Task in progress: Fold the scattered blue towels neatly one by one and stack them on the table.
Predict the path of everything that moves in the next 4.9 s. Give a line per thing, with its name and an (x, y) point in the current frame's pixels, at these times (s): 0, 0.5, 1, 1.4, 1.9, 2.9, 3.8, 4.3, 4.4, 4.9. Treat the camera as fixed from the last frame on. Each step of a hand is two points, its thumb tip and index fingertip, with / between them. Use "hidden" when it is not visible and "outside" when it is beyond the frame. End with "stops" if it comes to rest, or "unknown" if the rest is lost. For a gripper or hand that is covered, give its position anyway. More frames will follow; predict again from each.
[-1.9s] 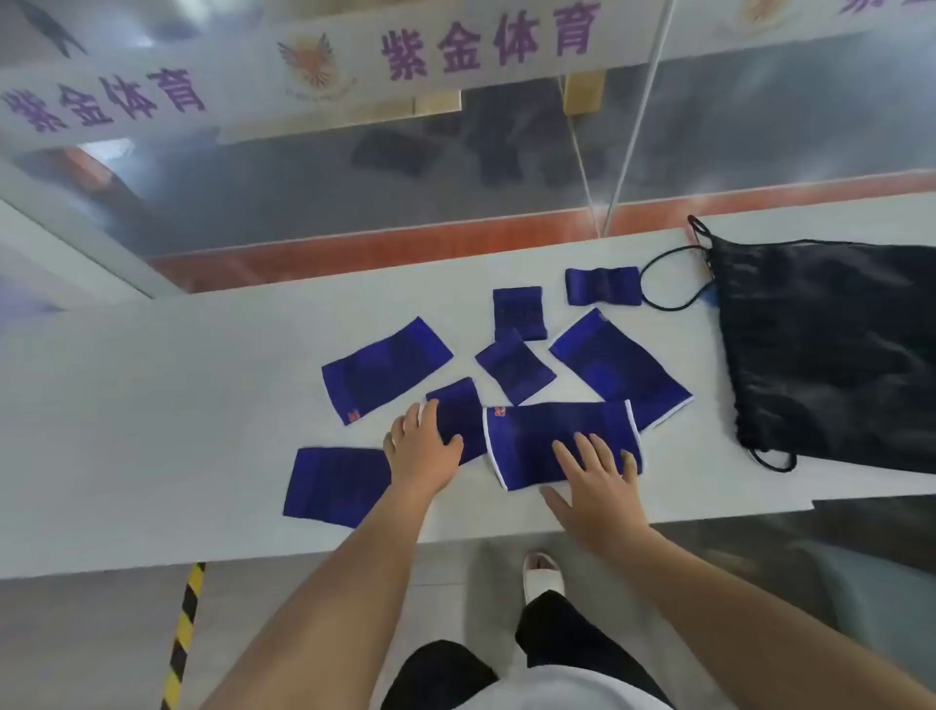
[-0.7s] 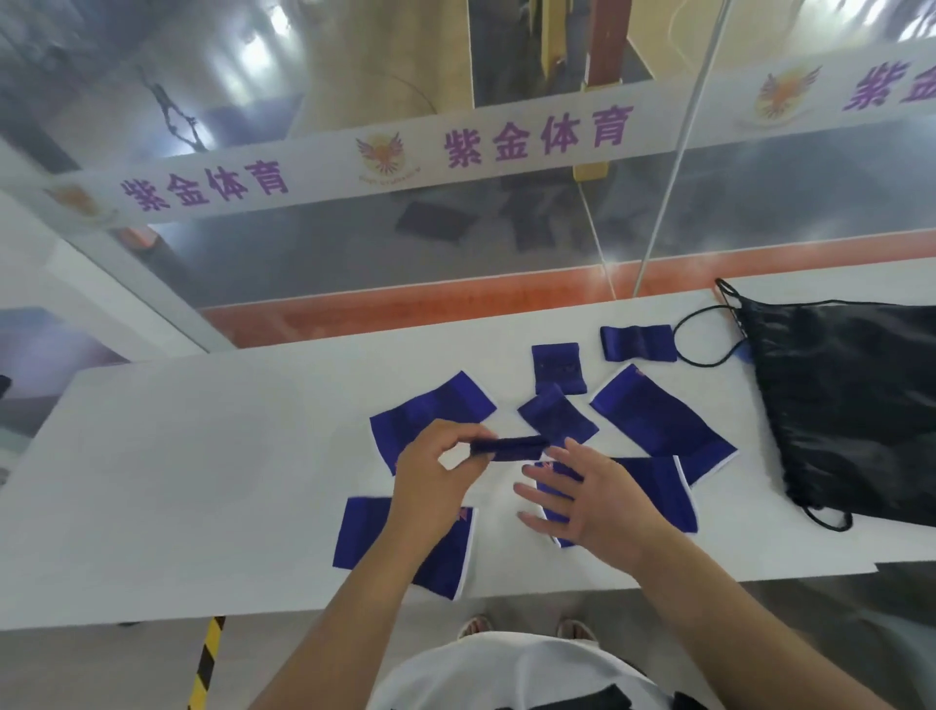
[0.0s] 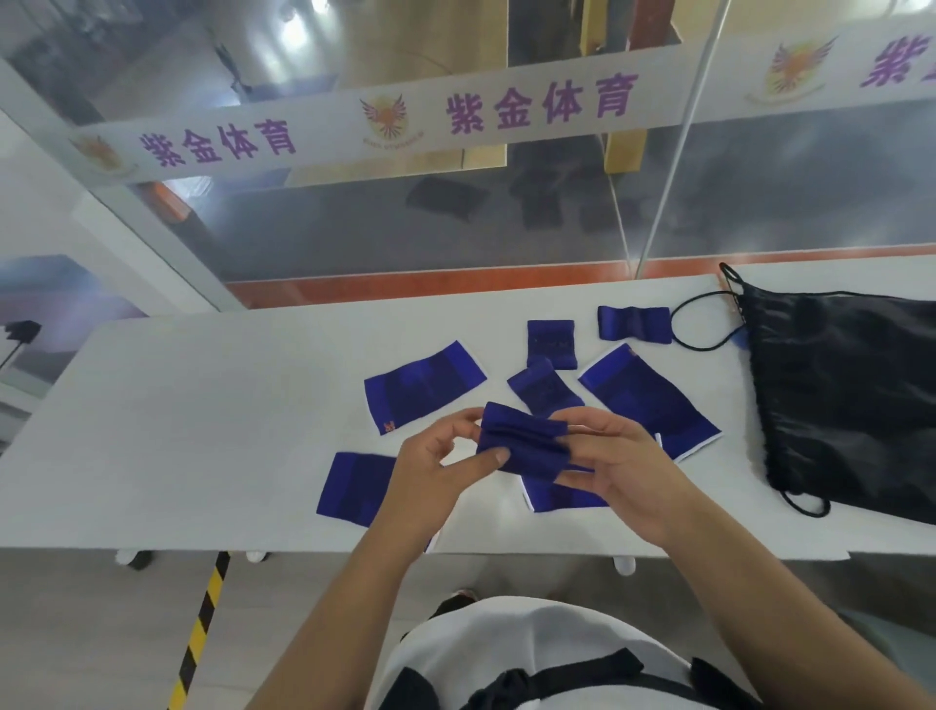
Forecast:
small blue cloth band: (524, 441) (537, 479) (491, 485) (477, 506) (447, 500) stops
small blue cloth band: (543, 388) (543, 388) (543, 388) (543, 388) (543, 388) (546, 392) (544, 439) (525, 457) (527, 458) (519, 464)
left hand: (505, 448)/(498, 436) (522, 461)/(522, 431) (472, 468)/(473, 453) (408, 506)/(400, 462) (394, 505)/(412, 471) (528, 388)/(520, 355) (497, 434)/(510, 435) (517, 465)/(511, 444) (525, 458)/(513, 436) (501, 440)/(510, 412)
right hand: (558, 446)/(544, 427) (541, 459)/(532, 447) (505, 477)/(503, 468) (484, 501)/(490, 494) (453, 483)/(466, 463) (543, 513)/(565, 495) (566, 413)/(560, 418) (526, 426)/(518, 440) (523, 428)/(516, 440) (524, 445)/(508, 432)

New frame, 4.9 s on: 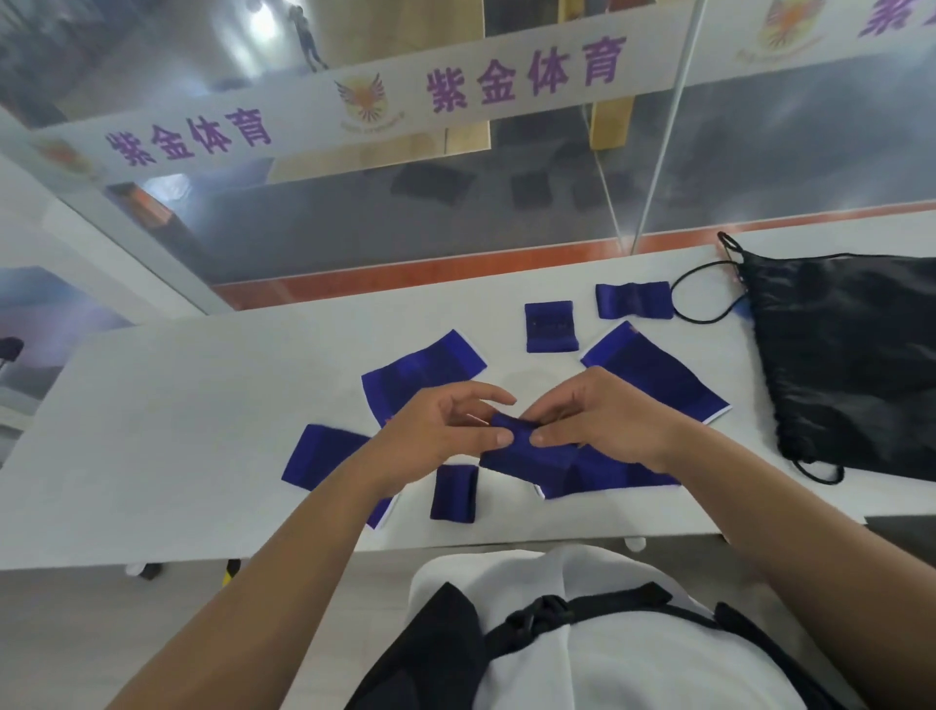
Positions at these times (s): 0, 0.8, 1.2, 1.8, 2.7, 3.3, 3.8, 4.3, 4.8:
small blue cloth band: (528, 454) (437, 491) (443, 482) (453, 488) stops
small blue cloth band: (551, 326) (551, 326) (551, 326) (551, 326) (551, 326) (547, 331) (556, 382) (556, 379) (571, 378)
left hand: (508, 430)/(515, 401) (415, 488)/(422, 475) (428, 479)/(429, 464) (439, 496)/(444, 455) (532, 370)/(535, 341) (537, 341)/(539, 338) (504, 366)/(523, 361) (533, 366)/(531, 341) (564, 390)/(571, 366)
right hand: (532, 433)/(514, 421) (454, 481)/(453, 473) (456, 483)/(454, 473) (460, 508)/(462, 474) (566, 490)/(596, 462) (584, 479)/(610, 446) (591, 386)/(574, 364) (574, 382)/(576, 371) (589, 366)/(582, 360)

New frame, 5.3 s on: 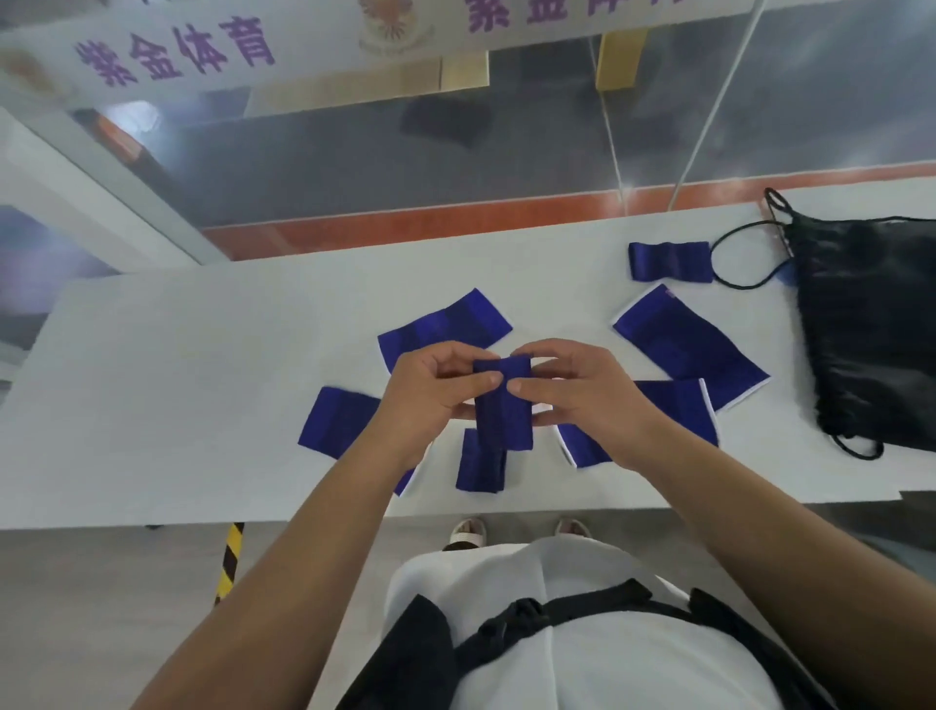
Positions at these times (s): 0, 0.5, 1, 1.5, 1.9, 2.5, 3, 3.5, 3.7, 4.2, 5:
small blue cloth band: (503, 403) (484, 482) (479, 463) (485, 470) stops
small blue cloth band: (670, 262) (670, 262) (670, 262) (670, 262) (670, 262) (676, 255) (701, 252) (697, 314) (665, 339) (627, 394) (492, 430)
left hand: (496, 375)/(497, 357) (470, 480)/(477, 457) (466, 466)/(474, 436) (466, 471)/(474, 425) (482, 405)/(487, 376) (674, 282)/(675, 258) (686, 232)/(695, 239) (691, 296)/(708, 281) (647, 335)/(667, 310) (619, 393)/(610, 357) (475, 424)/(470, 394)
right hand: (514, 384)/(510, 362) (492, 479)/(502, 449) (488, 459)/(483, 447) (482, 486)/(484, 468) (514, 450)/(535, 412) (693, 427)/(708, 403) (728, 421)/(724, 402) (751, 319)/(732, 303) (715, 339)/(702, 310) (663, 382)/(662, 374) (506, 436)/(512, 428)

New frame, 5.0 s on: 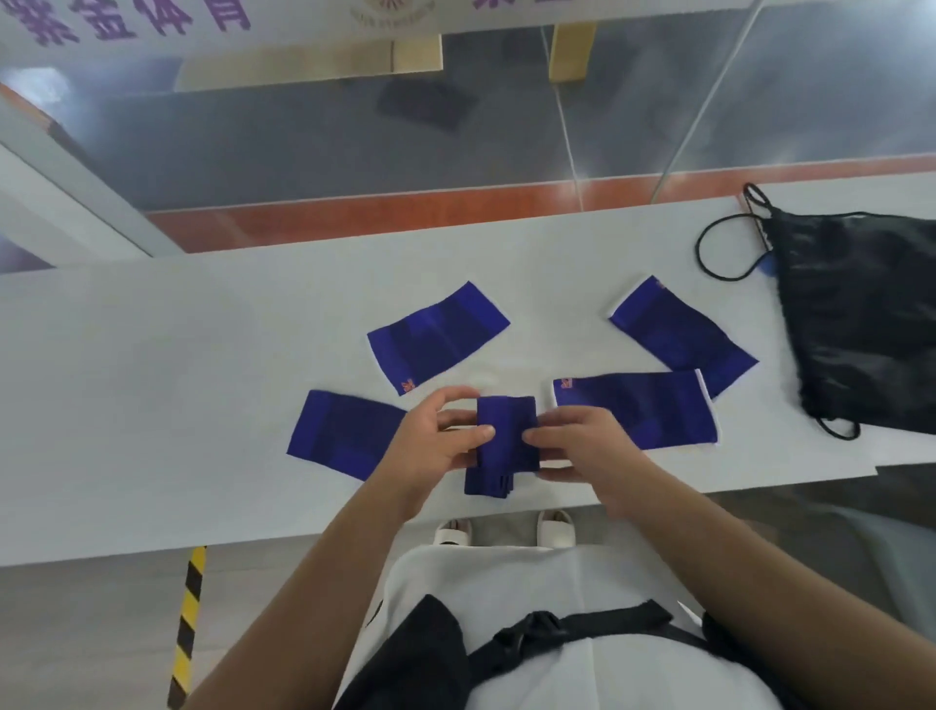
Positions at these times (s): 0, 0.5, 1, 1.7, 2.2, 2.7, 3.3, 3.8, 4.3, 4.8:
small blue cloth band: (507, 433) (487, 458) stops
blue sleeve with white trim: (437, 337) (437, 337) (437, 337) (437, 337) (437, 337) (446, 336) (444, 343) (505, 312) (541, 310) (573, 270)
left hand: (493, 430)/(483, 398) (469, 454)/(466, 428) (474, 452)/(476, 414) (475, 472)/(479, 432) (479, 456)/(481, 404) (428, 339)/(418, 310) (439, 323)/(441, 288) (483, 277)/(476, 243) (505, 320)/(505, 281) (530, 249)/(530, 246)
right hand: (524, 440)/(528, 431) (506, 457)/(509, 451) (499, 468)/(503, 432) (493, 476)/(492, 453) (498, 477)/(499, 441) (509, 461)/(520, 434) (549, 436)/(550, 421) (553, 307)/(540, 311) (575, 315)/(570, 307) (608, 271)/(614, 226)

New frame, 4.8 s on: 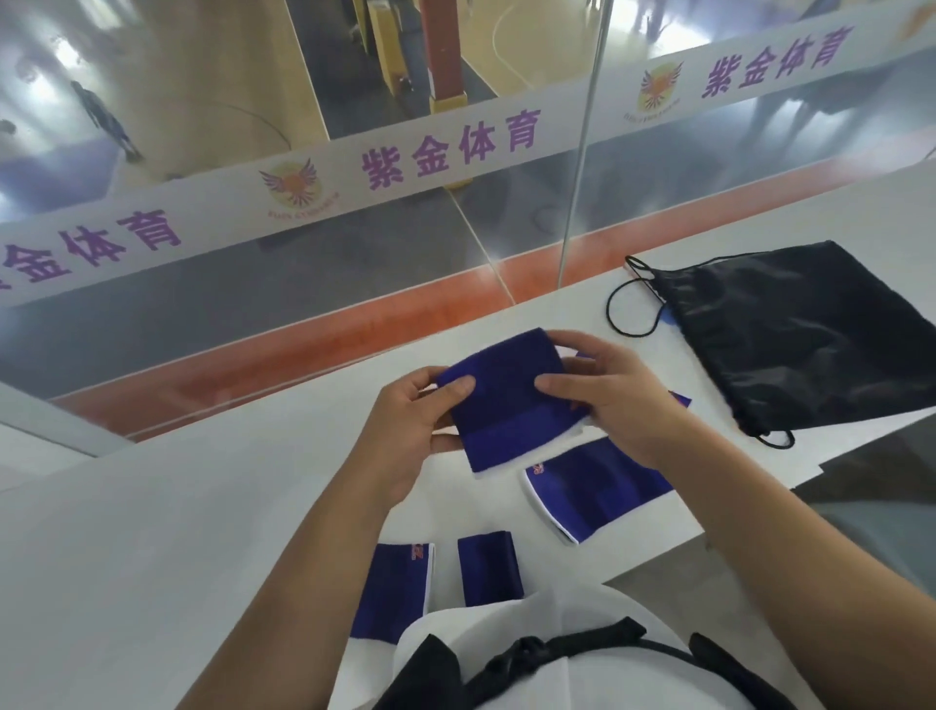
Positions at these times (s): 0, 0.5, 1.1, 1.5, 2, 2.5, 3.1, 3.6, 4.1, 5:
blue sleeve with white trim: (512, 398) (473, 445) (446, 465) (433, 468) (407, 486) stops
blue sleeve with white trim: (392, 590) (392, 590) (392, 590) (392, 590) (392, 590) (338, 579) (270, 502) (367, 556) (359, 563) (371, 593)
left hand: (472, 379)/(471, 373) (445, 430)/(441, 399) (426, 484)/(427, 447) (390, 491)/(388, 459) (336, 599)/(318, 569) (294, 586)/(290, 564) (228, 507)/(233, 479) (302, 533)/(332, 516) (287, 497)/(305, 486) (328, 587)/(349, 560)
right hand: (541, 380)/(533, 343) (504, 415)/(500, 398) (487, 459)/(472, 451) (451, 475)/(454, 449) (399, 640)/(369, 599) (365, 630)/(359, 576) (341, 496)/(331, 485) (381, 520)/(377, 508) (406, 509)/(373, 502) (415, 591)/(404, 557)

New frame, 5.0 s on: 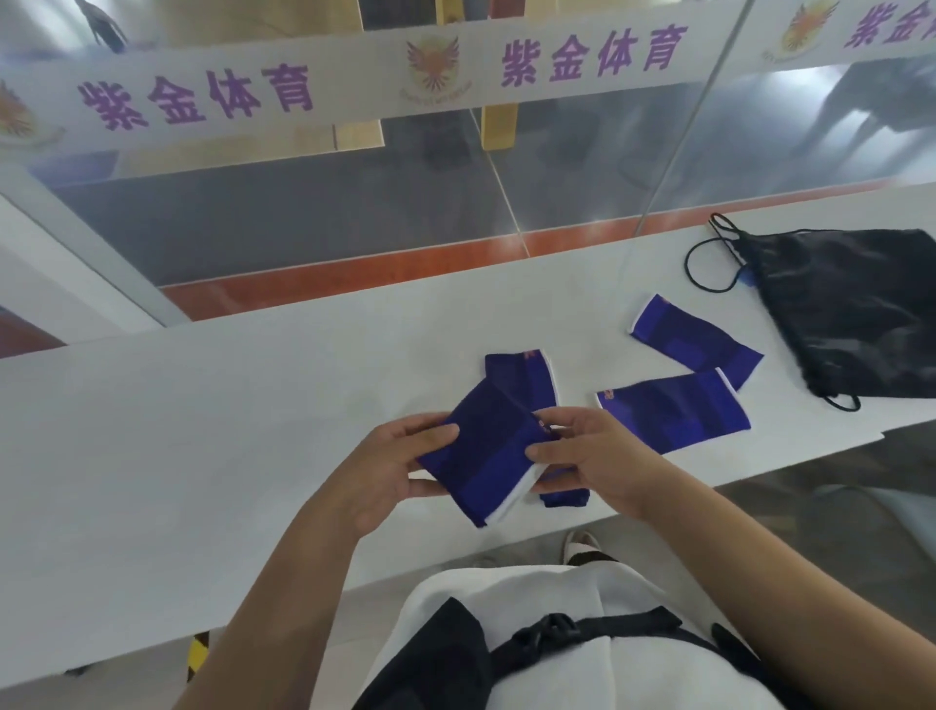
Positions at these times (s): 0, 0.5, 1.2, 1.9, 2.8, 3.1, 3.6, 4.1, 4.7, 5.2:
blue sleeve with white trim: (487, 451) (542, 450) (558, 382) (524, 376) stops
large blue sleeve with white trim: (674, 411) (674, 411) (674, 411) (674, 411) (674, 411) (674, 411) (674, 411) (656, 436) (662, 416) (691, 422)
left hand: (458, 434)/(467, 421) (531, 413)/(540, 398) (523, 371)/(521, 352) (496, 372)/(491, 357) (515, 393)/(502, 356) (534, 372)/(525, 331) (658, 438)/(647, 400) (604, 416)/(623, 365) (660, 377)/(657, 362) (702, 428)/(692, 400)
right hand: (530, 454)/(515, 428) (559, 405)/(549, 400) (595, 369)/(585, 369) (547, 367)/(548, 368) (539, 390)/(533, 354) (584, 388)/(584, 360) (712, 441)/(708, 411) (690, 477)/(662, 439) (670, 447)/(644, 417) (735, 505)/(706, 460)

